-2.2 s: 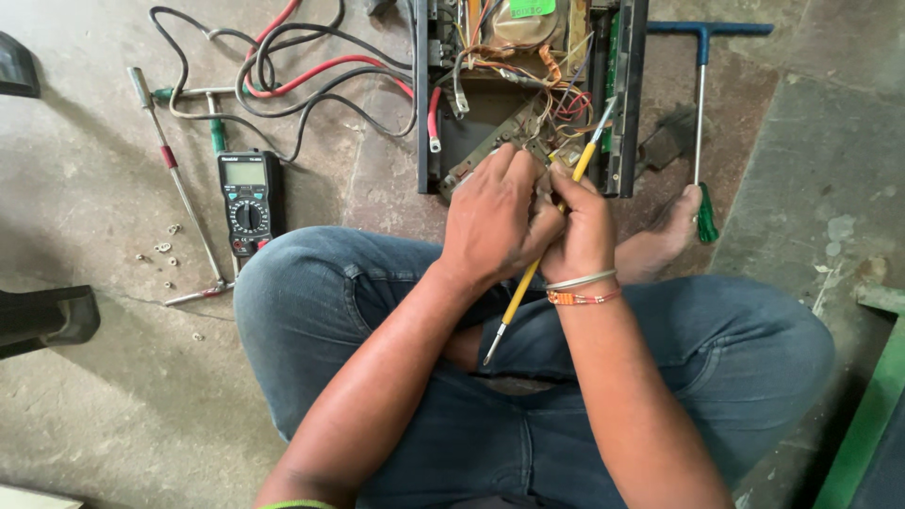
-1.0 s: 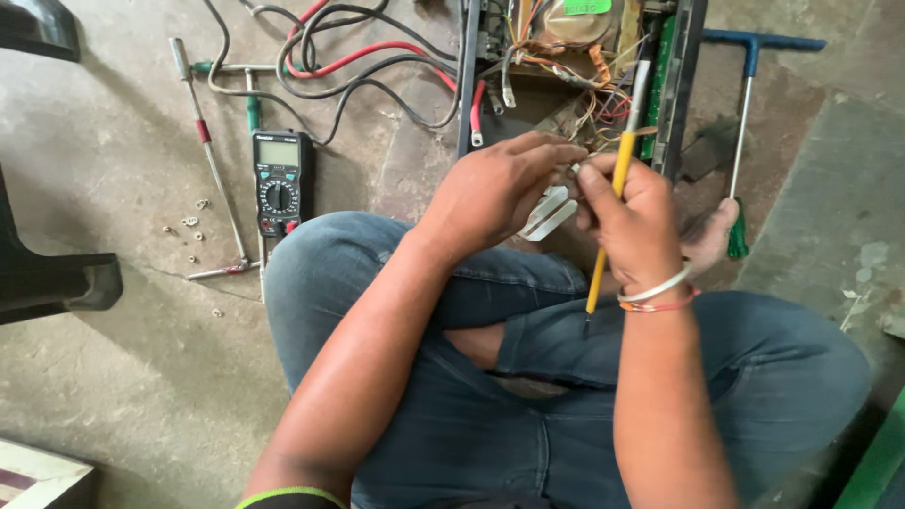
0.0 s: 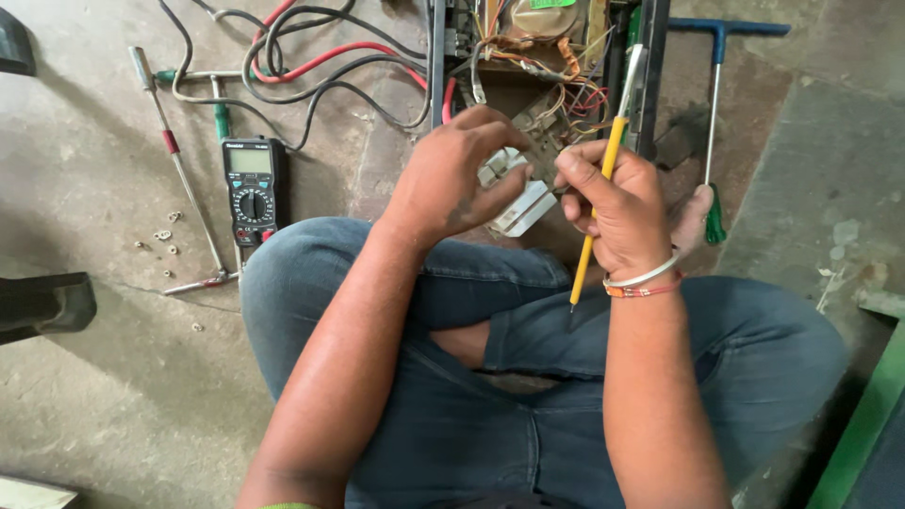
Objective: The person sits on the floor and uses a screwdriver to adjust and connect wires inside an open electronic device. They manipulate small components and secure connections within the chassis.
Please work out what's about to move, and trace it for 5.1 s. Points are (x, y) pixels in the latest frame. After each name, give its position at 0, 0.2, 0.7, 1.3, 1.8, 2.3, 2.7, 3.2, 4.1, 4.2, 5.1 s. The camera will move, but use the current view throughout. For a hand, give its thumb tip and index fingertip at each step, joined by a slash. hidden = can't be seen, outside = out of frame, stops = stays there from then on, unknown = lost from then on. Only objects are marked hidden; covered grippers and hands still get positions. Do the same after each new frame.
yellow screwdriver: (604, 185) (595, 187) (605, 193) (779, 134) (692, 169) (687, 167) (698, 162) (687, 166) (717, 126) stops
small white wire connector: (546, 160) (546, 159) (546, 156) (517, 133) (518, 153) hidden hidden hidden (534, 155) (539, 156) (541, 145)
left hand: (524, 173)/(523, 143) (527, 174)/(539, 143) (542, 167)/(538, 148) (516, 141)/(520, 120) (517, 159)/(517, 142) (518, 155)/(524, 141) (518, 159)/(523, 142) (517, 158)/(521, 141) (531, 166)/(536, 146) (538, 165)/(540, 147) (529, 146)/(538, 158)
right hand: (569, 159)/(568, 162) (556, 165)/(559, 173) (594, 149)/(560, 168) (757, 66)/(738, 83) (674, 127)/(687, 143) (669, 145)/(686, 119) (675, 132)/(685, 121) (666, 138)/(680, 133) (676, 81)/(679, 82) (630, 101)/(636, 102) (547, 151)/(550, 137)

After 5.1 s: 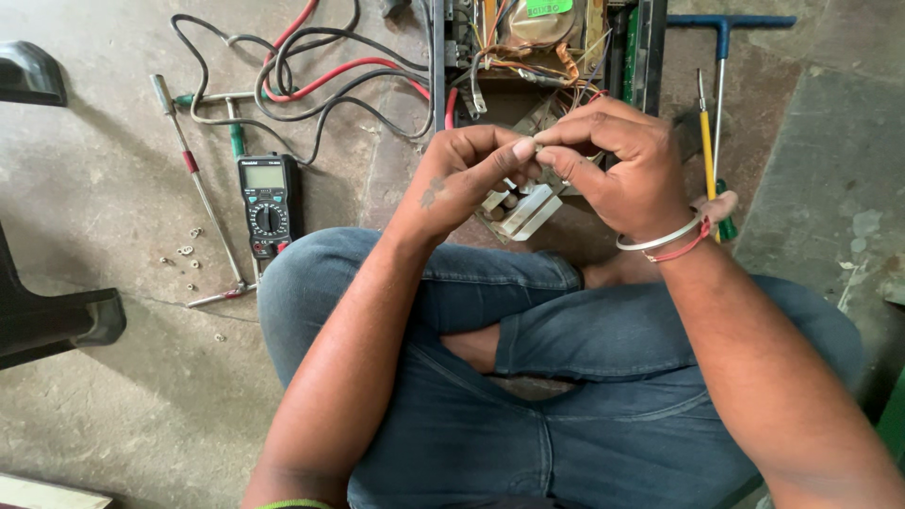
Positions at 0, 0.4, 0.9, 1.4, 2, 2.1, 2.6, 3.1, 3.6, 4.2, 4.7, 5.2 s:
circuit board with heat sinks: (537, 178) (537, 178) (537, 178) (537, 178) (545, 157) (543, 156) (544, 170) (538, 170) (542, 188) stops
small white wire connector: (537, 146) (557, 131) (699, 171) (635, 135) (651, 131) (649, 131) (666, 138) (646, 143) (620, 157) (618, 152) (591, 127) (574, 108)
left hand: (525, 148)/(536, 159) (530, 148)/(529, 152) (547, 182)/(568, 159) (608, 158)/(620, 119) (566, 201)/(539, 165) (560, 210)/(540, 169) (539, 206)/(537, 199) (542, 218)/(542, 192) (599, 159)/(611, 121) (604, 158)/(605, 139) (589, 135)/(592, 112) (567, 118)/(571, 94)
right hand: (543, 152)/(545, 138) (568, 135)/(569, 125) (708, 170)/(707, 162) (649, 137)/(637, 139) (659, 130)/(653, 132) (656, 130)/(651, 132) (687, 134)/(662, 147) (666, 141)/(649, 151) (639, 153)/(624, 156) (634, 152)/(621, 153) (601, 163)/(593, 152) (552, 172)/(562, 163)

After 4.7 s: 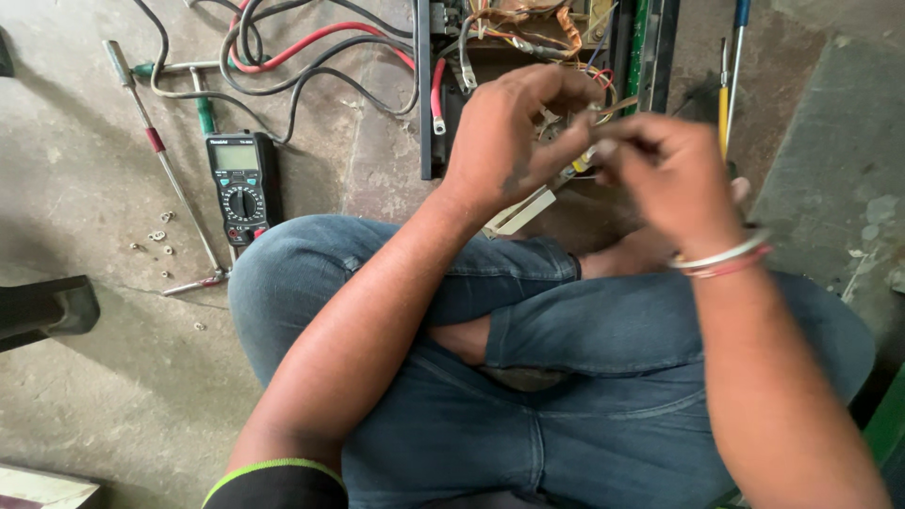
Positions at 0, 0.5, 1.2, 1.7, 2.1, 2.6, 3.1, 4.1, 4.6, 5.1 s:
small white wire connector: (593, 110) (574, 88) (577, 85) (571, 101) (568, 103) (569, 106) hidden hidden hidden hidden
left hand: (589, 119)/(594, 92) (566, 100)/(571, 71) (571, 94)/(571, 68) (567, 109)/(570, 84) (558, 109)/(560, 88) (565, 119)/(560, 98) (561, 141)/(559, 125) (560, 135)/(555, 122) (551, 139)/(556, 124) (550, 137)/(555, 123)
right hand: (601, 147)/(593, 134) (546, 153)/(557, 142) (573, 135)/(573, 116) (566, 156)/(566, 141) (567, 162)/(563, 142) (567, 153)/(571, 125) (577, 141)/(580, 120) (565, 157)/(578, 152) (562, 162)/(571, 137) (563, 157)/(568, 136)

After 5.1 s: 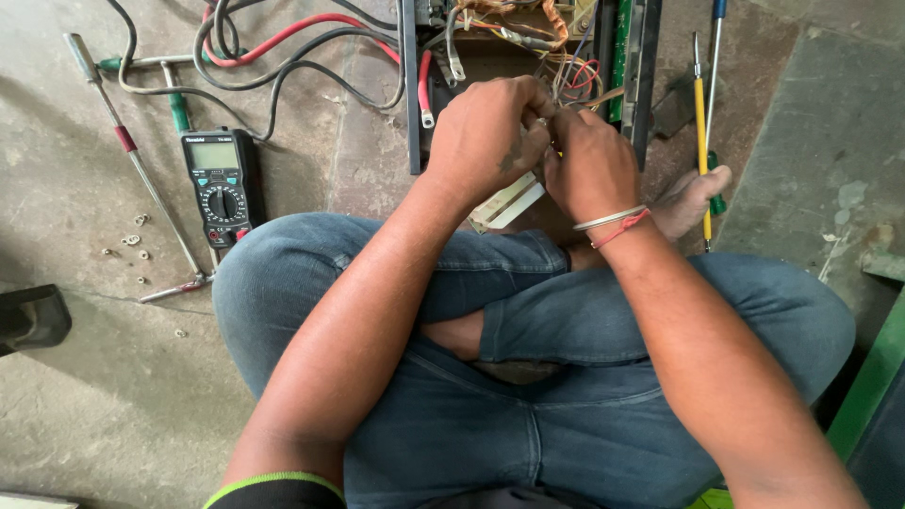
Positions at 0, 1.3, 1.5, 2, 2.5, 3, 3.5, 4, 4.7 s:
small white wire connector: hidden (573, 112) (571, 111) (570, 108) (568, 111) (569, 111) (568, 112) (563, 123) (563, 133)
left hand: (538, 131)/(543, 117) (557, 120)/(559, 101) (557, 120)/(559, 103) (563, 119)/(553, 100) (564, 124)/(556, 100) (567, 124)/(560, 98) (569, 124)/(561, 97) (567, 128)/(561, 92) (567, 138)/(571, 90)
right hand: (549, 151)/(553, 130) (587, 103)/(576, 100) (587, 104)/(577, 99) (589, 96)/(580, 98) (585, 99)/(579, 99) (585, 100)/(577, 99) (583, 100)/(577, 108) (579, 112)/(572, 119) (574, 123)/(569, 136)

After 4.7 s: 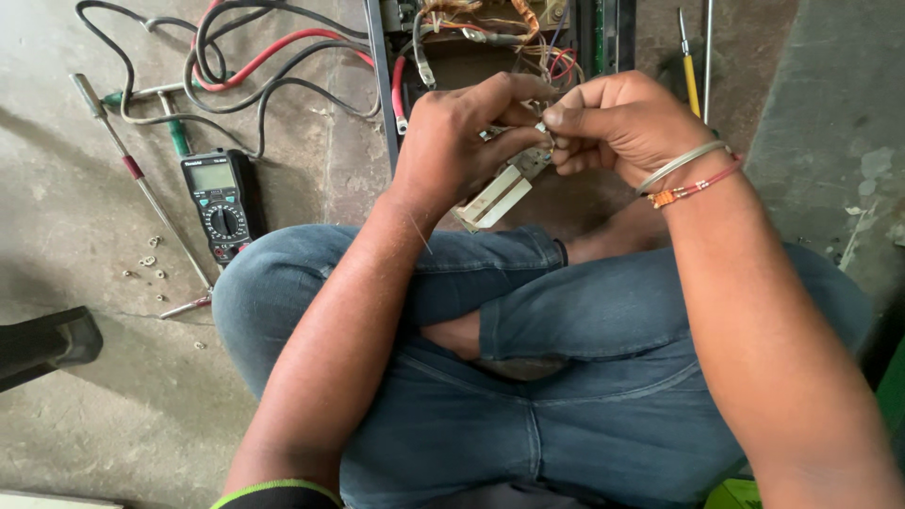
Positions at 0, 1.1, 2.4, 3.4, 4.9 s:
small white wire connector: (542, 127) (540, 87) hidden (556, 81) (549, 76)
left hand: (543, 133)/(540, 83) (549, 92)/(531, 84) (539, 110)/(549, 98) (545, 88)/(556, 83) (548, 82)/(538, 71)
right hand: (555, 115)/(553, 127) (632, 30)/(622, 44) (581, 83)/(578, 73) (562, 85)/(560, 68) (607, 27)/(618, 36)

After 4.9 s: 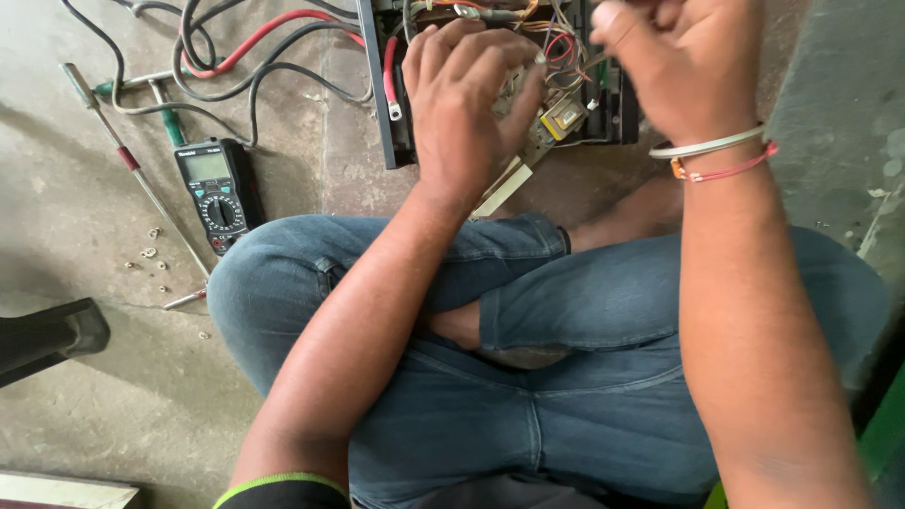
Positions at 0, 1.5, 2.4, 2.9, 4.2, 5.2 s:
circuit board with heat sinks: (513, 141) (513, 141) (513, 141) (495, 127) (517, 130) (475, 113)
small white wire connector: (540, 59) (562, 42) hidden hidden hidden hidden
left hand: (539, 65)/(528, 54) (562, 53)/(551, 37) (543, 72)/(537, 67) (479, 207)/(428, 147) (528, 194)/(454, 182) (474, 113)/(450, 93)
right hand: (601, 3)/(613, 13) (576, 56)/(566, 38) (570, 73)/(552, 58) (544, 125)/(538, 117) (652, 52)/(649, 53) (790, 51)/(830, 49)

